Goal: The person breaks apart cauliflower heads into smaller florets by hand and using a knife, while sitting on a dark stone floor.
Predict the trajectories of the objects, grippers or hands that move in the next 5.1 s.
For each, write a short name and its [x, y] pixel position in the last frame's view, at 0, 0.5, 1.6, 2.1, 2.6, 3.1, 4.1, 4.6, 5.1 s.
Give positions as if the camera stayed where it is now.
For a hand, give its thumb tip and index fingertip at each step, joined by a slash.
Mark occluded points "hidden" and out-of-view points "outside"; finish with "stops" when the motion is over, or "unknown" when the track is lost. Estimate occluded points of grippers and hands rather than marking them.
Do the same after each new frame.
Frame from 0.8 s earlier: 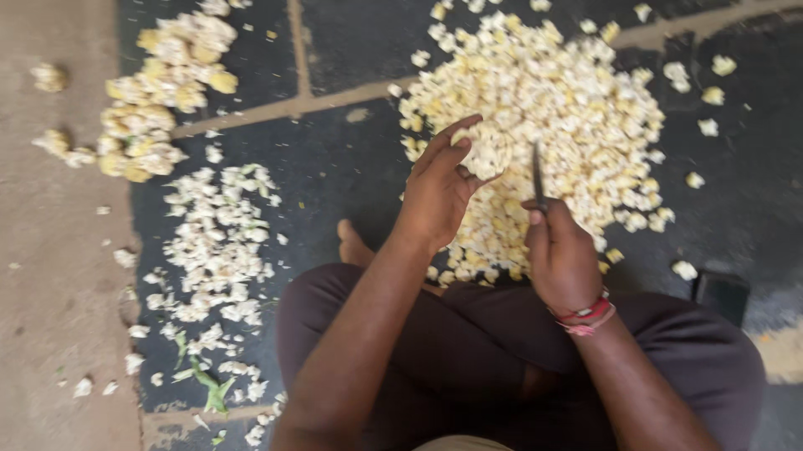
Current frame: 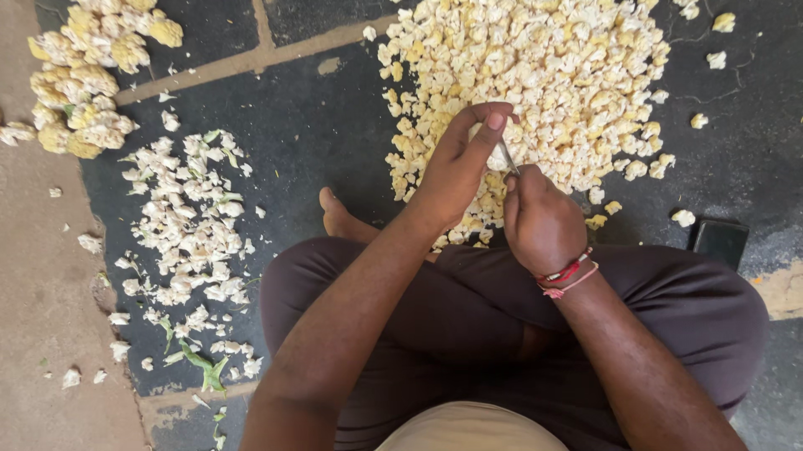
yellow-handled knife: [512, 167] [511, 163] [611, 132] [553, 126] [522, 145] [501, 154] [532, 139] [526, 147] [521, 163]
cauliflower floret: [494, 148] [500, 141] [515, 144] [502, 119] [489, 127] [496, 138] [515, 135] [504, 140] [505, 151]
left hand: [496, 117]/[509, 111] [488, 124]/[497, 113] [491, 127]/[517, 120] [479, 118]/[493, 99] [471, 103]/[506, 93] [490, 120]/[509, 116] [497, 145]/[508, 112] [496, 151]/[510, 112] [493, 153]/[511, 126]
right hand: [509, 183]/[520, 184] [505, 181]/[518, 185] [652, 134]/[584, 151] [551, 145]/[547, 150] [528, 168]/[525, 170] [498, 171]/[504, 153] [532, 159]/[515, 175] [529, 164]/[512, 180] [520, 170]/[511, 196]

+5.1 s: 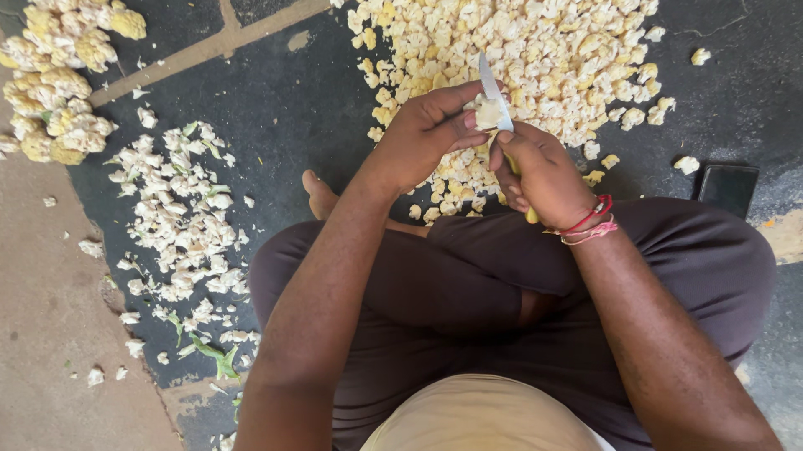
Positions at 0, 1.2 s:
yellow-handled knife: [504, 125] [343, 142]
cauliflower floret: [487, 114] [506, 109]
left hand: [474, 117]/[491, 86] [495, 108]/[513, 85]
right hand: [503, 134]/[496, 163] [351, 206]/[379, 188]

